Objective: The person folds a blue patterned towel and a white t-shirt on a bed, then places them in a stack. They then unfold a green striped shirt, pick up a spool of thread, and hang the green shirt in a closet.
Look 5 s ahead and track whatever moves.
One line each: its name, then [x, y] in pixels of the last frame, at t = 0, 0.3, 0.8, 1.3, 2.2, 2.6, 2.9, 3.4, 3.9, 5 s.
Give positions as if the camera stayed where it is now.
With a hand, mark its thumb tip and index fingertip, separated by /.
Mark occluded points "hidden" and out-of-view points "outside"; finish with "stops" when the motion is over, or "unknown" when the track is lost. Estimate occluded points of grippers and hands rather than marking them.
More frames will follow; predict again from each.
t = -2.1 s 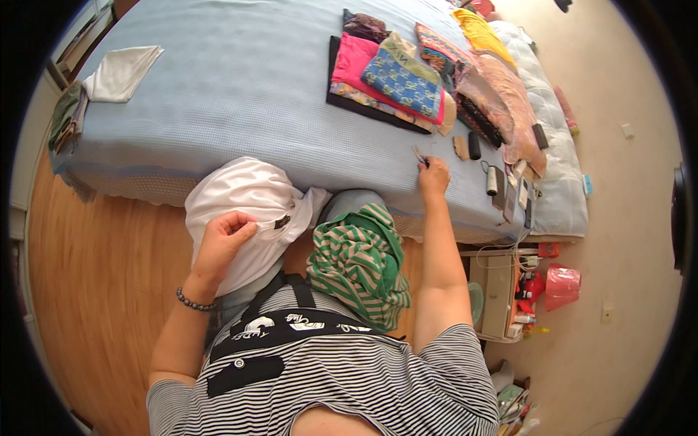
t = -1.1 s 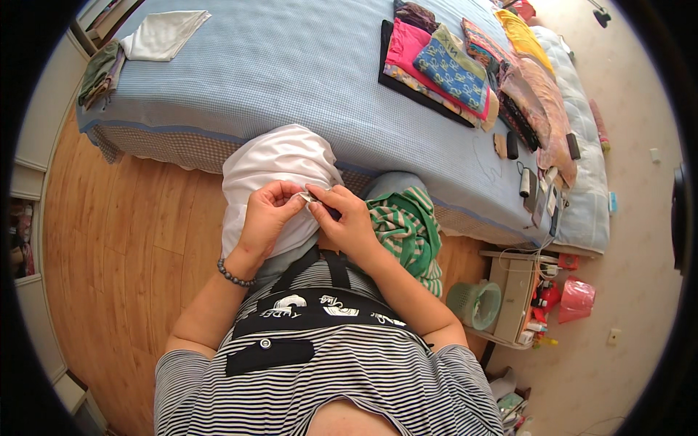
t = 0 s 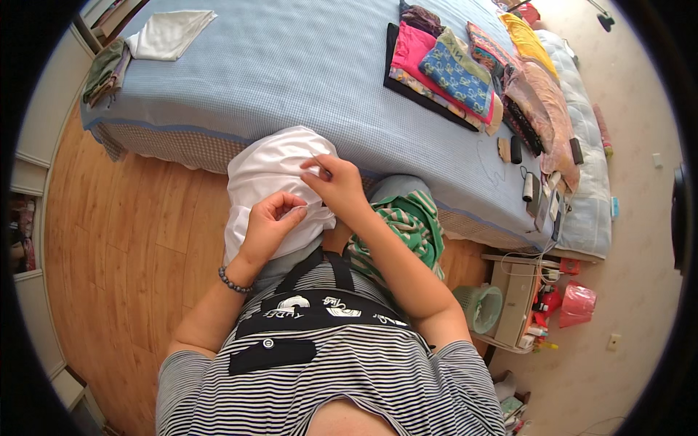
white t-shirt: [277, 181] [276, 179] [291, 181] [286, 181] [286, 190] [281, 195] [291, 192] [287, 187] [286, 188] [293, 194]
purple thread snips: [324, 173] [325, 150] [487, 163] [445, 148] stops
left hand: [304, 212]/[303, 205] [299, 212]/[299, 206] [293, 207]/[293, 202] [287, 200]/[291, 191] [233, 193]/[235, 183] [208, 171]/[208, 162] [270, 205]/[274, 189] [294, 239]/[299, 235] [259, 189]/[254, 182] [261, 230]/[251, 221]
right hand: [306, 177]/[305, 165] [306, 150]/[308, 151] [476, 159]/[478, 158] [439, 151]/[443, 146] [339, 205]/[342, 201] [350, 165]/[350, 172] [347, 182]/[345, 182] [343, 195]/[345, 197] [353, 184]/[356, 185] [358, 239]/[361, 234]

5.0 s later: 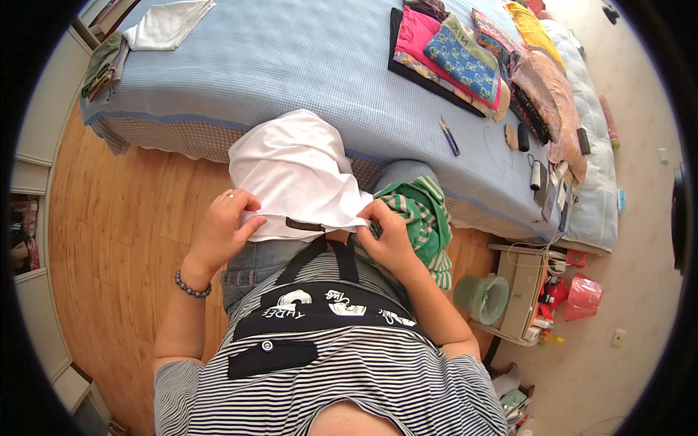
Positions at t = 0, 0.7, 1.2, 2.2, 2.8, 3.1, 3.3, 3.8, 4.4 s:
white t-shirt: [294, 179] [290, 171] [281, 165] [279, 155] [282, 160] [287, 163] [290, 164] [285, 165] [281, 162]
purple thread snips: [449, 137] [449, 137] [449, 137] [449, 137] [449, 137] [449, 137] [446, 129] [348, 189] [309, 193]
left hand: [261, 217]/[251, 208] [306, 200]/[318, 191] [270, 181]/[279, 156] [290, 171]/[290, 163] [304, 189]/[309, 180] [308, 190]/[311, 189] [301, 190]/[305, 191] [283, 188]/[290, 184] [289, 190]/[293, 185]
right hand: [362, 225]/[365, 220] [368, 199]/[372, 203] [318, 211]/[322, 199] [312, 176]/[315, 172] [318, 188]/[326, 183] [359, 149]/[361, 143] [440, 128]/[448, 122] [350, 194]/[344, 176] [312, 202]/[313, 186]

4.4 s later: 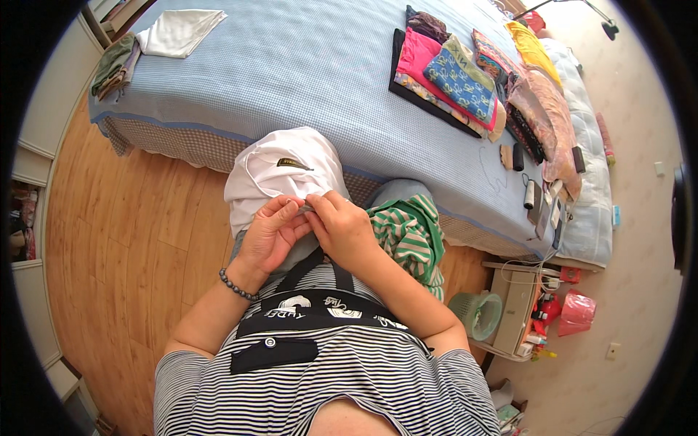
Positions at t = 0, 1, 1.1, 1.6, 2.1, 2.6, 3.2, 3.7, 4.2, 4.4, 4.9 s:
purple thread snips: [310, 207] [303, 219] [303, 219] [302, 215] [301, 213] [305, 210] [311, 206] hidden hidden hidden [436, 144]
left hand: [290, 204]/[295, 199] [278, 200]/[276, 195] [278, 200]/[276, 196] [282, 206]/[280, 201] [268, 201]/[265, 204] [270, 202]/[266, 201] [276, 200]/[279, 206] [296, 202]/[312, 200] [259, 191]/[270, 187] [249, 188]/[261, 185] [223, 190]/[231, 184]
right hand: [312, 216]/[313, 201] [302, 221]/[304, 211] [302, 221]/[304, 210] [298, 217]/[296, 203] [293, 220]/[296, 202] [284, 215]/[285, 202] [291, 216]/[290, 194] [359, 175]/[360, 182] [487, 176]/[489, 188] [490, 174]/[491, 185] [432, 148]/[436, 138]

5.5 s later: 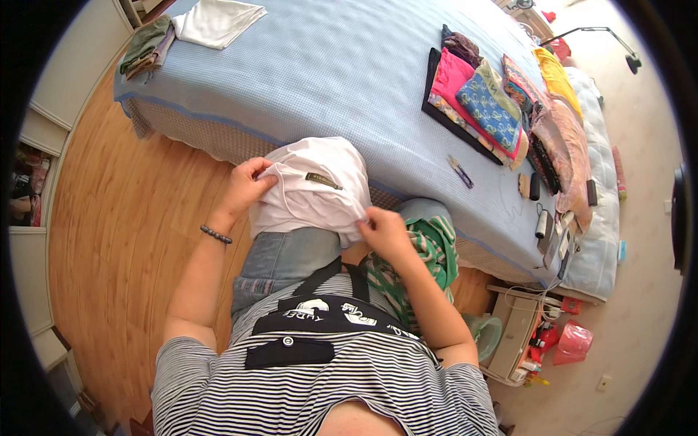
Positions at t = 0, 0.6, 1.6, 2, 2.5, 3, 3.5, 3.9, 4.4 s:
white t-shirt: [312, 190] [304, 173] outside outside [362, 8] [323, 100] [321, 116] stops
left hand: [275, 180]/[276, 169] [217, 106]/[220, 108] unknown
right hand: [360, 223]/[366, 219] [412, 163]/[412, 156] unknown

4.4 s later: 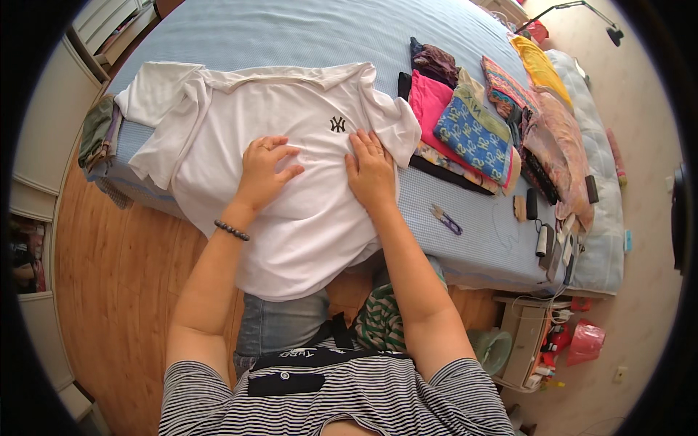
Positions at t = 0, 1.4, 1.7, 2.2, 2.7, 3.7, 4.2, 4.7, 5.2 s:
white t-shirt: [289, 177] [290, 174] [289, 175] [287, 175] [270, 173] [282, 171] stops
left hand: [296, 167]/[297, 154] [298, 159]/[292, 160] [296, 160]/[294, 157] [293, 159]/[294, 147] [304, 162]/[301, 152] [293, 156]/[291, 153] [287, 163]/[292, 155] [282, 154]/[286, 141] [288, 275]/[284, 261]
right hand: [350, 156]/[355, 138] [354, 159]/[358, 153] [355, 159]/[359, 154] [327, 165]/[331, 152] [330, 160]/[330, 158] [331, 162]/[328, 157] [314, 174]/[317, 164] [331, 160]/[331, 157] [333, 158]/[334, 156]

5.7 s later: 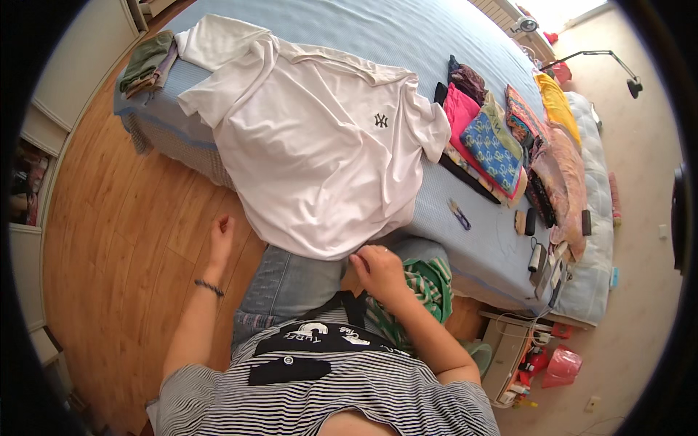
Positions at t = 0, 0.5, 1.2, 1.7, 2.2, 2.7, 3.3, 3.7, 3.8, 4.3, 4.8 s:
white t-shirt: [322, 150] [324, 152] [324, 214] [327, 215] [335, 212] [331, 204] [332, 195] [337, 196] [336, 195] [329, 200] [330, 203]
left hand: [237, 219]/[234, 215] [235, 217]/[249, 206] [173, 252]/[200, 241] [195, 295]/[203, 273] [172, 281]/[180, 254] [206, 305]/[209, 293] [212, 253]/[216, 248] [240, 201]/[253, 200] [233, 203]/[248, 199] [203, 223]/[218, 213] [206, 235]/[216, 219]
right hand: [356, 257]/[362, 252] [377, 223]/[372, 216] [448, 296]/[444, 272] [433, 313]/[434, 293] [461, 312]/[467, 290] [444, 314]/[449, 305] [446, 294]/[451, 291] [422, 240]/[437, 228] [424, 236]/[439, 229] [440, 240]/[435, 244] [445, 248]/[447, 247]

